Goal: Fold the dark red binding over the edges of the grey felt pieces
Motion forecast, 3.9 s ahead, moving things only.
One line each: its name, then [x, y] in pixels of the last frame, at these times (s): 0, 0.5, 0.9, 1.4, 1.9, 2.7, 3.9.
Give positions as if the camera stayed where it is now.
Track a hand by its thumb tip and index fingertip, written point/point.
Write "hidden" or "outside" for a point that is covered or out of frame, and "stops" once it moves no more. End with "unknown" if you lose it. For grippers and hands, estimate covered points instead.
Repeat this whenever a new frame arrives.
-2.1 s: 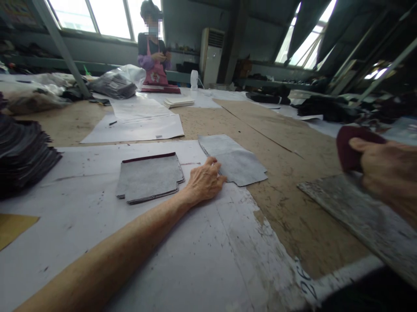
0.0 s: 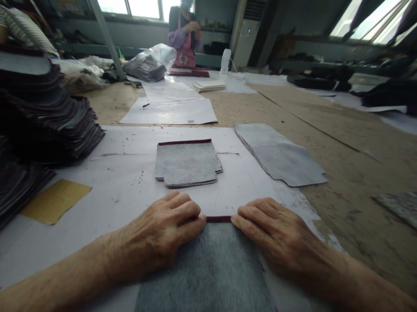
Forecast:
grey felt piece with dark red backing: [208, 270] [208, 270] [197, 276] [185, 277] [182, 271] [169, 266] [167, 270]
left hand: [192, 224]/[204, 228] [191, 224]/[209, 226] [192, 225]/[200, 232] [164, 221]/[185, 223] [164, 225]/[186, 225] [146, 228]/[167, 227] [132, 273]/[156, 257]
right hand: [247, 227]/[233, 225] [261, 217]/[249, 213] [219, 227]/[206, 225] [213, 229]/[199, 223] [198, 231]/[187, 232] [182, 233]/[172, 234] [181, 225]/[149, 220]

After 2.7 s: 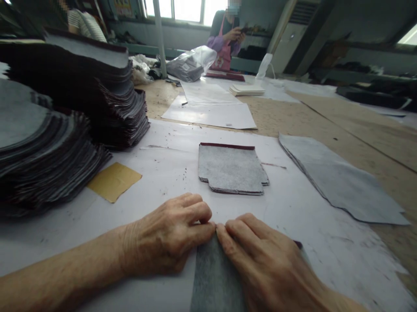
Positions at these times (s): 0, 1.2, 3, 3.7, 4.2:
grey felt piece with dark red backing: [228, 282] [228, 285] [286, 219] [234, 171] [228, 169]
left hand: [199, 231]/[220, 235] [190, 277]/[210, 265] [219, 169]/[205, 190] [210, 141]/[211, 144] unknown
right hand: [242, 248]/[222, 244] [235, 237]/[202, 223] [321, 168]/[327, 190] [251, 145]/[255, 148] [252, 151]/[256, 156]

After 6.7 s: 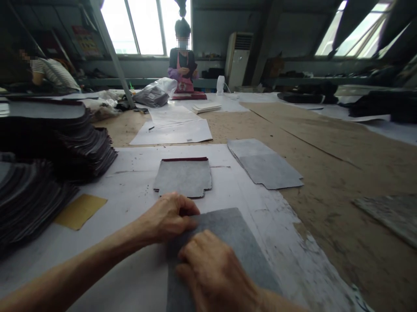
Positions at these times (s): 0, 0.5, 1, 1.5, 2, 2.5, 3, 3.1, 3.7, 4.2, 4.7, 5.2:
grey felt piece with dark red backing: [222, 256] [210, 253] [214, 249] [219, 243] [222, 241] [215, 253] [203, 263] [202, 263] [194, 268] [194, 262] stops
left hand: [196, 223]/[199, 226] [191, 220]/[208, 221] [196, 232]/[207, 228] [197, 230]/[210, 223] [199, 228]/[209, 225] [196, 231]/[208, 226] [193, 231]/[204, 229] [185, 226]/[200, 228] [171, 238]/[188, 237] [158, 233]/[173, 237] [161, 238]/[173, 233] [148, 268]/[169, 249]
right hand: [192, 256]/[185, 262] [230, 211]/[226, 215] [235, 221]/[224, 218] [247, 219]/[234, 217] [253, 214]/[237, 208] [253, 204]/[244, 206] [224, 228]/[209, 231] [225, 227]/[210, 229] [213, 231]/[201, 227] [201, 236]/[184, 230] [198, 237]/[180, 235] [200, 234]/[173, 230]

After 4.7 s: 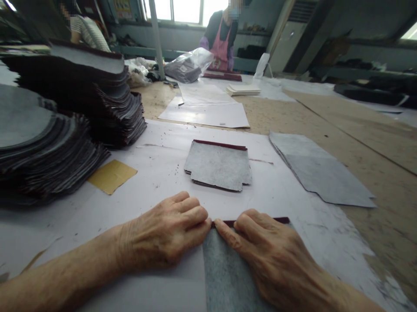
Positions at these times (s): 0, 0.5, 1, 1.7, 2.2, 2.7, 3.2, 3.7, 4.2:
grey felt piece with dark red backing: [246, 276] [241, 272] [240, 272] [245, 283] [233, 257] [241, 225] [223, 167] [224, 164] [222, 163]
left hand: [200, 231]/[211, 228] [181, 259]/[206, 244] [180, 257]/[207, 241] [184, 256]/[206, 246] [213, 238]/[223, 221] [200, 187]/[194, 197] [209, 139]/[209, 143] [201, 139]/[204, 136] [197, 140]/[195, 136]
right hand: [243, 241]/[218, 231] [242, 237]/[209, 223] [244, 238]/[207, 230] [250, 232]/[220, 222] [247, 226]/[243, 238] [282, 209]/[285, 226] [244, 144]/[247, 150] [248, 143]/[248, 139] [244, 150]/[249, 138]

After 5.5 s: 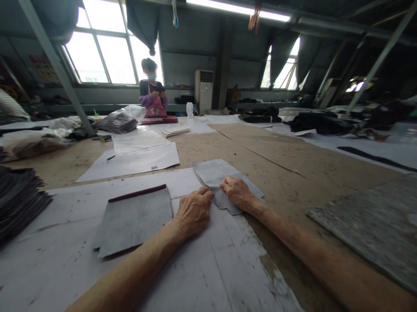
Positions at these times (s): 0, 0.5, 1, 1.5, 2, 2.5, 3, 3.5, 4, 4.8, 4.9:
grey felt piece with dark red backing: [225, 182] [229, 209] [241, 289] outside outside outside outside outside outside outside outside
left hand: [209, 204]/[215, 199] [209, 205]/[215, 204] [199, 206]/[201, 220] [132, 295]/[149, 279] [140, 280]/[157, 276] [143, 286]/[161, 272] [144, 288]/[161, 272] [143, 288]/[162, 273] [140, 287]/[160, 275] [101, 290]/[129, 280] [99, 295]/[128, 283]

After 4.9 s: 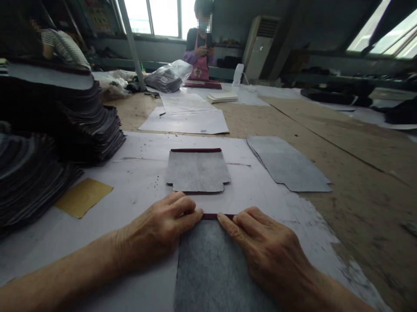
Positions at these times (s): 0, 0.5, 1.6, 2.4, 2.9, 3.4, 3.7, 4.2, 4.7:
grey felt piece with dark red backing: [218, 270] [216, 269] [216, 258] [217, 239] [201, 235] [216, 227] [199, 199] [198, 174] [193, 174]
left hand: [188, 216]/[207, 216] [193, 223]/[203, 220] [164, 232]/[165, 243] [186, 208]/[192, 205] [189, 213]/[190, 220] [182, 207]/[173, 216] [175, 158]/[163, 167] [179, 146]/[181, 151] [171, 143]/[172, 136]
right hand: [239, 232]/[219, 218] [218, 231]/[205, 224] [216, 226]/[185, 214] [220, 219]/[214, 221] [211, 220]/[210, 226] [251, 214]/[257, 222] [232, 160]/[238, 167] [216, 148]/[219, 148] [234, 150]/[237, 144]

